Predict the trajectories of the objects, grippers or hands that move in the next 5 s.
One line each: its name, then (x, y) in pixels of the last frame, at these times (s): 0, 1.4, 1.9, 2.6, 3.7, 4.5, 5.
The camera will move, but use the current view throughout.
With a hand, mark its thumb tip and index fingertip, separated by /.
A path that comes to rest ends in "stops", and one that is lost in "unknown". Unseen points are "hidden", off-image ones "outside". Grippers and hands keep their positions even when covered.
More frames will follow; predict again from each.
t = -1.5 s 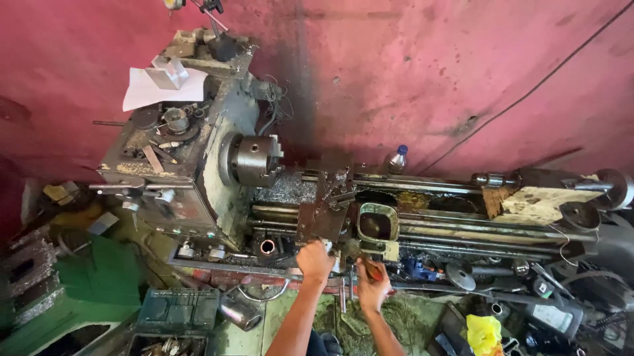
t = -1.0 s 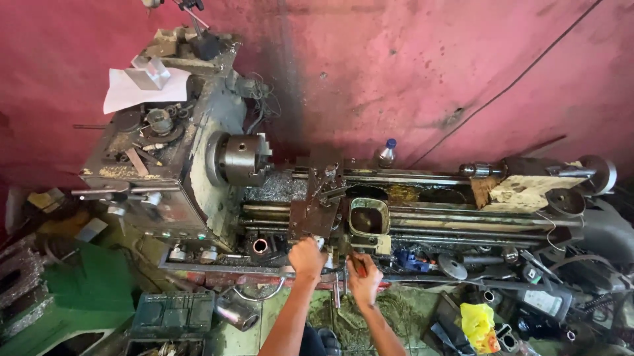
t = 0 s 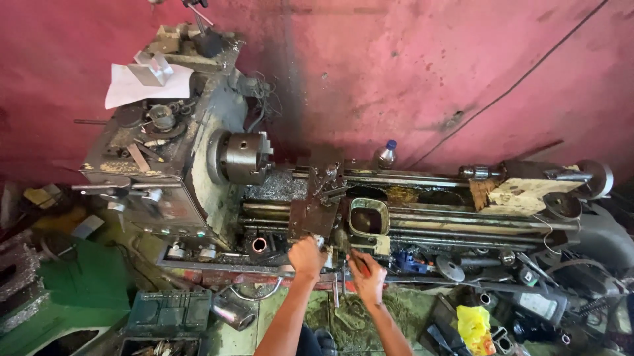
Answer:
red-tipped paintbrush: (353, 254) (354, 212) (368, 199) (354, 211) (342, 215) (355, 202) (351, 206)
left hand: (313, 252)/(311, 256) (321, 253)/(304, 244) (317, 254)/(305, 246) (318, 255)/(308, 250) (321, 252)/(309, 249) (314, 254)/(312, 254) (320, 255)/(308, 248)
right hand: (351, 260)/(353, 251) (343, 216)/(347, 212) (361, 199)/(369, 200) (350, 211)/(357, 213) (338, 217)/(345, 220) (353, 202)/(358, 203) (346, 208)/(351, 206)

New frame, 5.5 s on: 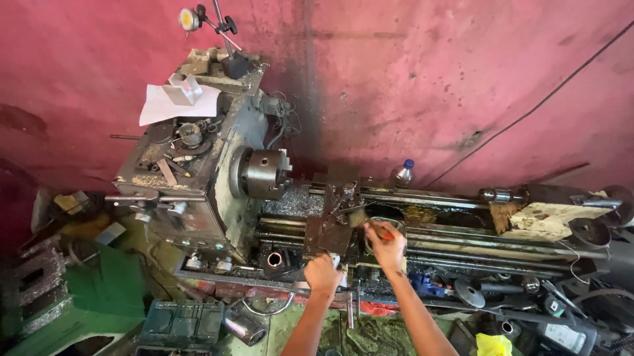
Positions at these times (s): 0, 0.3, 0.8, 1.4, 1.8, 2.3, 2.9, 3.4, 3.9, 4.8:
red-tipped paintbrush: (371, 225) (363, 232) (367, 227) (367, 226) (364, 230) (369, 226) (369, 226) (352, 230) (348, 236) (369, 237)
right hand: (364, 227)/(371, 226) (356, 237)/(361, 230) (363, 229)/(366, 228) (364, 228)/(368, 228) (359, 231)/(364, 228) (363, 229)/(369, 229) (364, 226)/(369, 225) (348, 232)/(350, 232) (347, 240)/(348, 237) (366, 240)/(367, 237)

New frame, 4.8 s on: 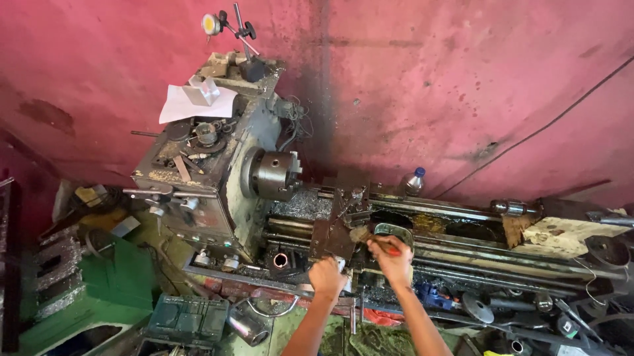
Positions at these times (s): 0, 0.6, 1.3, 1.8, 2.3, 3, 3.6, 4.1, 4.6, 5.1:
red-tipped paintbrush: (374, 240) (373, 238) (341, 237) (401, 228) (395, 242) (377, 207) (366, 215) (369, 214) (378, 193) (369, 185)
left hand: (342, 274)/(329, 277) (340, 275)/(328, 277) (346, 275)/(331, 278) (343, 275)/(332, 277) (340, 277)/(331, 272) (341, 277)/(327, 267) (347, 277)/(332, 279) (338, 228)/(329, 236) (352, 201)/(351, 211) (351, 202)/(352, 210)
right hand: (371, 243)/(373, 241) (370, 243)/(372, 237) (342, 243)/(338, 231) (397, 230)/(400, 224) (391, 242)/(394, 240) (371, 210)/(372, 208) (364, 218)/(368, 210) (364, 215)/(366, 210) (364, 193)/(371, 193) (361, 193)/(367, 190)

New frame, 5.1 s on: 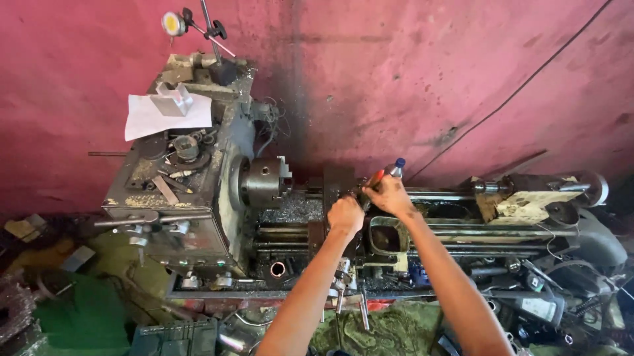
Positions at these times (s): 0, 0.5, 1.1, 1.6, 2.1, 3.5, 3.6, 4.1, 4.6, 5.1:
red-tipped paintbrush: (369, 186) (376, 187) (369, 185) (365, 175) (355, 169) (357, 176) (364, 175) (373, 193) (370, 211) (366, 222)
left hand: (351, 205)/(352, 211) (352, 204)/(350, 210) (353, 200)/(350, 208) (353, 205)/(350, 212) (356, 203)/(349, 210) (358, 204)/(352, 213) (358, 212)/(351, 215) (352, 203)/(343, 197) stops
right hand: (363, 195)/(367, 191) (369, 197)/(371, 194) (359, 188)/(359, 183) (357, 187)/(358, 184) (351, 176)/(354, 178) (350, 182)/(360, 179) (355, 180)/(363, 177) (361, 199)/(367, 194) (358, 209)/(364, 206) (352, 219)/(356, 216)

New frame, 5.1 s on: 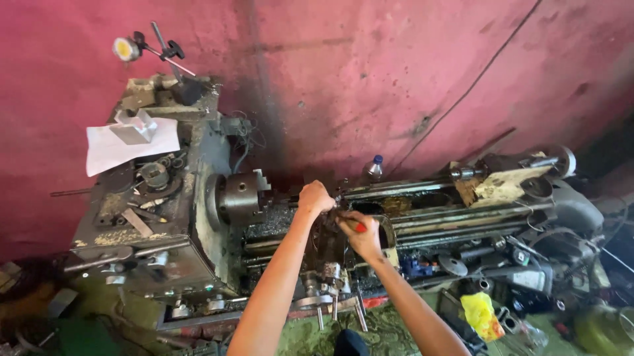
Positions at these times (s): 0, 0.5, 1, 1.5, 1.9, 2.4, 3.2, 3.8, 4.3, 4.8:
red-tipped paintbrush: (349, 222) (354, 197) (349, 179) (348, 187) (354, 182) (357, 181) (380, 221) (366, 228) stops
left hand: (328, 203)/(322, 197) (332, 208)/(323, 205) (333, 207)/(323, 202) (333, 210)/(324, 203) (335, 211)/(328, 209) (336, 210)/(334, 215) (334, 206)/(333, 215) (329, 213)/(324, 212) (331, 208)/(328, 208) (331, 209)/(329, 208)
right hand: (334, 221)/(337, 217) (343, 197)/(347, 192) (342, 183)/(346, 188) (338, 191)/(350, 197) (347, 186)/(347, 185) (346, 182)/(348, 187) (368, 216)/(369, 216) (358, 220)/(359, 223) (348, 225)/(349, 224) (354, 230)/(354, 224)

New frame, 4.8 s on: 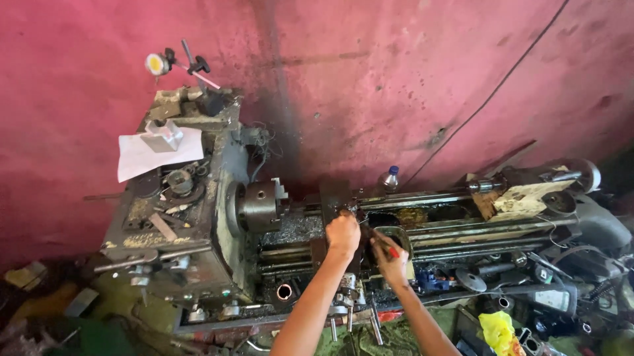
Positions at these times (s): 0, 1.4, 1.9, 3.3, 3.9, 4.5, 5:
right hand: (369, 241)/(370, 235) (370, 245)/(370, 241) (372, 241)/(373, 237) (378, 250)/(376, 243) (371, 242)/(373, 244) (365, 256)/(367, 252) (369, 251)/(368, 249)

